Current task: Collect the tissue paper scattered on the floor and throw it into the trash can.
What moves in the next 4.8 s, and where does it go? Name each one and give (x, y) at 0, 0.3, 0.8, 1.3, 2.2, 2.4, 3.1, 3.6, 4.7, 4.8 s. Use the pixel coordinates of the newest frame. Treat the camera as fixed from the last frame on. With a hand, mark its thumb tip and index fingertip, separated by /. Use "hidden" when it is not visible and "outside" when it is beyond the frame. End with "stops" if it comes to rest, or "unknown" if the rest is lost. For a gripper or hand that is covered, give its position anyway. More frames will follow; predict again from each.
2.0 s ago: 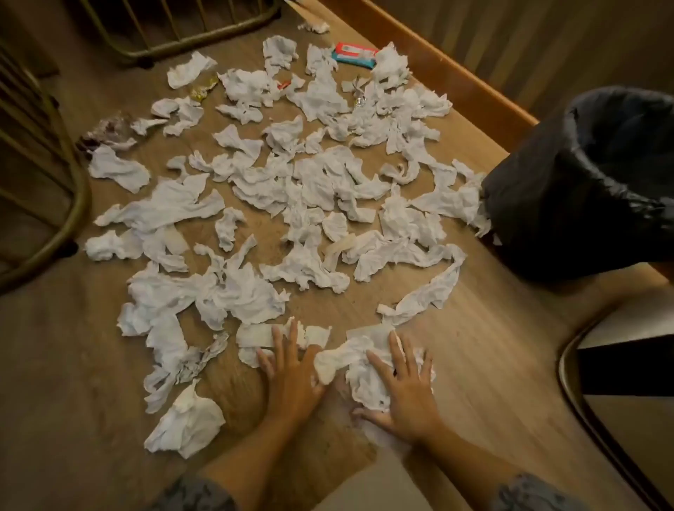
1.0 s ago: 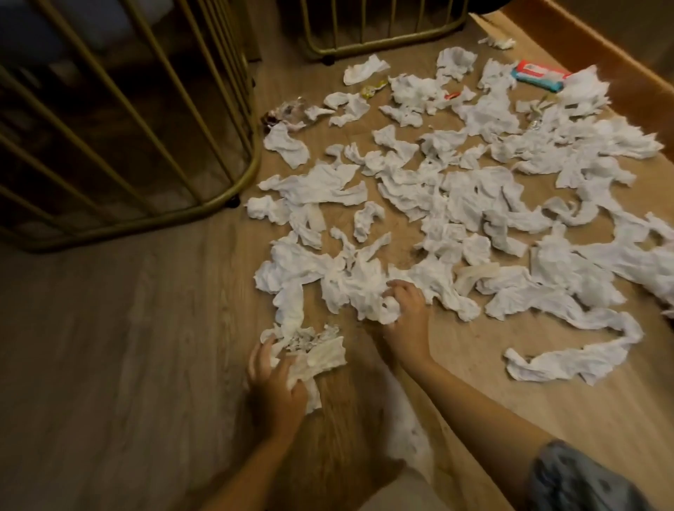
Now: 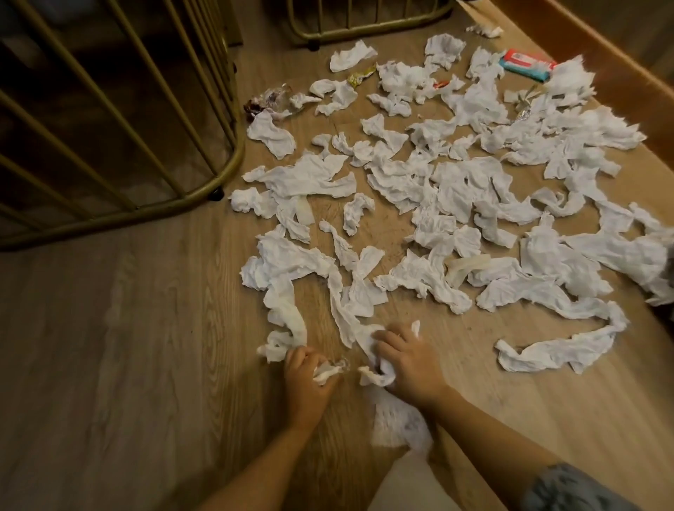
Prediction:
crumpled white tissue bunch: (325, 371) (302, 341) (310, 348) (449, 167) outside outside hidden hidden hidden hidden
crumpled white tissue bunch: (379, 367) (401, 362) (363, 354) (545, 232) outside outside hidden hidden hidden hidden
twisted white tissue bunch: (423, 279) (423, 279) (423, 279) (423, 279) (423, 279) (423, 279) (423, 279) (417, 304) (443, 270) (437, 270)
long white tissue strip: (563, 350) (563, 350) (563, 350) (563, 350) (563, 350) (563, 350) (563, 350) (503, 330) (545, 320) (571, 317)
left hand: (338, 372)/(329, 367) (313, 353)/(288, 324) (323, 345)/(316, 352) (474, 169)/(453, 172) outside outside (540, 258)/(533, 242) (429, 315)/(439, 315) (456, 282)/(445, 280) (457, 276)/(440, 274)
right hand: (367, 371)/(375, 354) (388, 352)/(407, 352) (350, 357)/(355, 338) (532, 221)/(536, 247) outside outside (604, 292)/(641, 280) (484, 351)/(481, 334) (554, 324)/(547, 314) (581, 329)/(579, 299)

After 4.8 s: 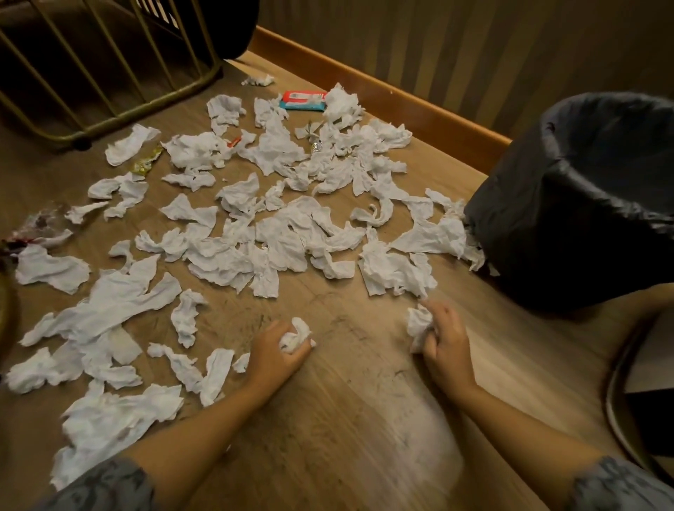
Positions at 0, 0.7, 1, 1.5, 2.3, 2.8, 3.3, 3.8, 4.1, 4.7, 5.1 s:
twisted white tissue bunch: (296, 335) (286, 368) (341, 277) (644, 87) outside hidden hidden hidden hidden hidden hidden
long white tissue strip: (419, 325) (410, 361) (454, 299) outside hidden hidden hidden hidden hidden hidden hidden
large white tissue bunch: (111, 421) (111, 421) (111, 421) (111, 421) (111, 421) (111, 421) (110, 420) (106, 448) (78, 389) (89, 405) (61, 371)
narrow white tissue bunch: (186, 316) (186, 316) (186, 316) (186, 316) (186, 316) (186, 316) (186, 316) (186, 316) (186, 317) (173, 326) (171, 323)
left hand: (311, 338)/(294, 344) (294, 373)/(296, 363) (343, 285)/(354, 268) outside/(649, 56) (501, 149)/(503, 144) (155, 286)/(160, 279) (160, 440)/(123, 416) (120, 452)/(100, 452) (88, 378)/(91, 383) (108, 401)/(83, 387) (92, 369)/(79, 360)
right hand: (431, 330)/(417, 304) (410, 360)/(410, 357) (437, 291)/(427, 288) outside (555, 156)/(525, 160) (188, 281)/(200, 301) (171, 416)/(187, 361) (179, 401)/(193, 405) (169, 314)/(174, 313) (154, 343)/(149, 334) (131, 342)/(151, 322)

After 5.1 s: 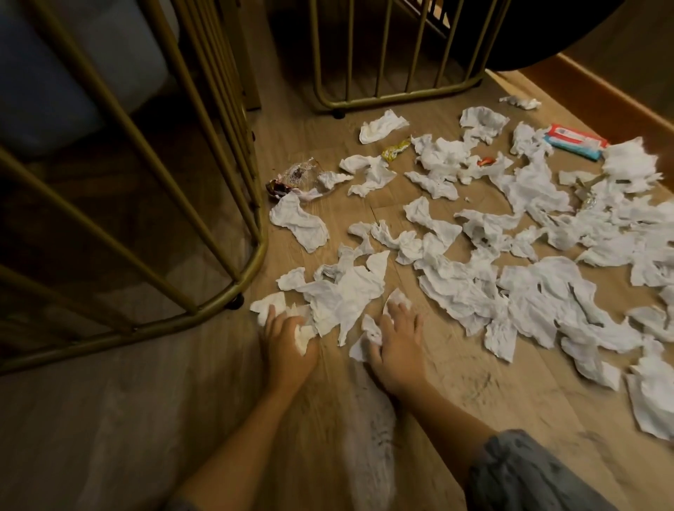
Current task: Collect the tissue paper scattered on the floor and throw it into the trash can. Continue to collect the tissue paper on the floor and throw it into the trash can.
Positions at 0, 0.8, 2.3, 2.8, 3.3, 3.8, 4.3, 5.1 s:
large white tissue bunch: (293, 325) (397, 281) hidden hidden hidden hidden hidden hidden
narrow white tissue bunch: (381, 325) (418, 241) outside hidden hidden hidden hidden hidden
wide white tissue bunch: (550, 300) (550, 300) hidden hidden (563, 304) (564, 355) (554, 374) outside
crumpled white tissue bunch: (653, 392) (653, 392) (653, 392) (653, 392) (660, 397) (623, 408) (665, 447) outside
left hand: (318, 338)/(307, 321) (384, 232)/(386, 228) outside outside (642, 385)/(620, 312) (618, 379)/(577, 371) (599, 381)/(590, 356) outside
right hand: (366, 335)/(373, 317) (407, 262)/(437, 258) unknown

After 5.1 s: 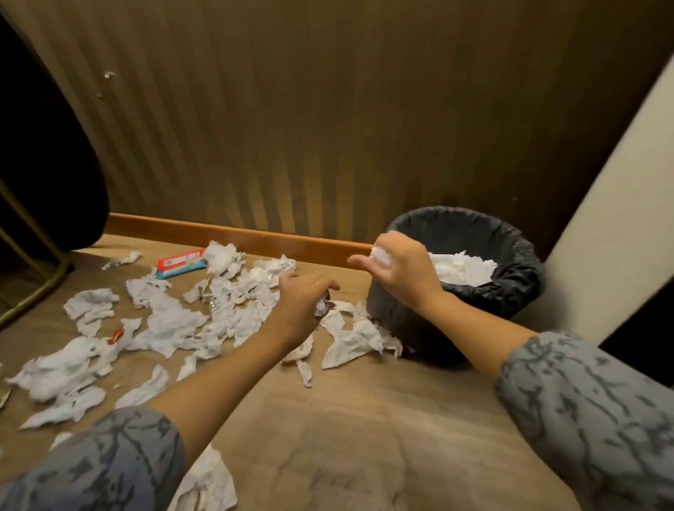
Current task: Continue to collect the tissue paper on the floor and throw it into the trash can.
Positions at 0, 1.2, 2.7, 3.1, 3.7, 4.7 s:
curled white tissue bunch: (300, 353) (300, 353) (279, 349) (310, 337) (290, 379) (325, 299)
crumpled white tissue bunch: (355, 342) (355, 342) (346, 360) (359, 369) (343, 379) (378, 313)
left hand: (332, 306)/(338, 288) (375, 269)/(373, 260) (284, 343)/(282, 343) (325, 338)/(312, 331) (302, 382)/(290, 383) (335, 301)/(329, 286)
right hand: (354, 256)/(375, 261) (414, 227)/(411, 224) (340, 355)/(341, 345) (356, 351)/(362, 331) (347, 392)/(337, 366) (374, 313)/(372, 304)

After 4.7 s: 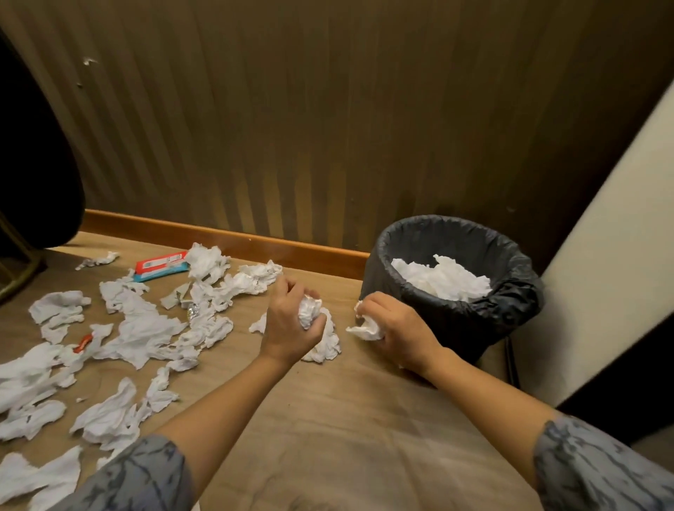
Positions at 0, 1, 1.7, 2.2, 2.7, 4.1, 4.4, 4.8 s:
small white tissue bunch: (321, 342) (321, 342) (321, 342) (321, 342) (250, 376) outside outside outside
large white tissue bunch: hidden hidden hidden hidden (99, 500) outside outside outside
left hand: (319, 314)/(313, 298) (409, 246)/(397, 227) (298, 373)/(298, 347) (324, 367)/(322, 348) (264, 404)/(258, 383) outside outside outside
right hand: (361, 328)/(360, 318) (460, 245)/(461, 233) (380, 378)/(362, 359) (369, 379)/(357, 354) (355, 377)/(349, 368) outside outside outside/(84, 499)

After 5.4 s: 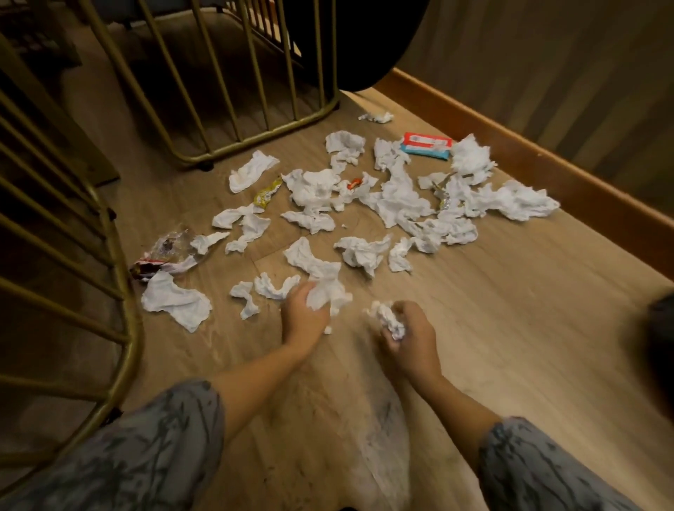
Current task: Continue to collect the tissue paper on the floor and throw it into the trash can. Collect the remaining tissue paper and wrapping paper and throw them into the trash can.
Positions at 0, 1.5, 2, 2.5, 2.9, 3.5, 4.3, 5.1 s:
flat white tissue bunch: (176, 300) (176, 300) (176, 300) (176, 300) (176, 300) (168, 289) (197, 243) (225, 224)
crumpled white tissue bunch: (310, 259) (310, 259) (310, 259) (310, 259) (302, 275) (293, 308) (355, 250) (385, 238)
clear and dark plastic wrapper: (163, 254) (163, 254) (163, 254) (163, 254) (163, 254) (163, 254) (182, 269) (237, 252)
left hand: (330, 299)/(323, 285) outside (466, 200)/(473, 194) (306, 253)/(313, 247) (272, 295)/(270, 296) (212, 271)/(202, 274) (201, 243)/(206, 225) (229, 196)/(233, 222)
right hand: (383, 327)/(389, 314) outside (520, 222)/(519, 200) (308, 275)/(322, 254) (278, 305)/(291, 261) (277, 306)/(289, 312) (354, 249)/(352, 226) (373, 230)/(374, 227)

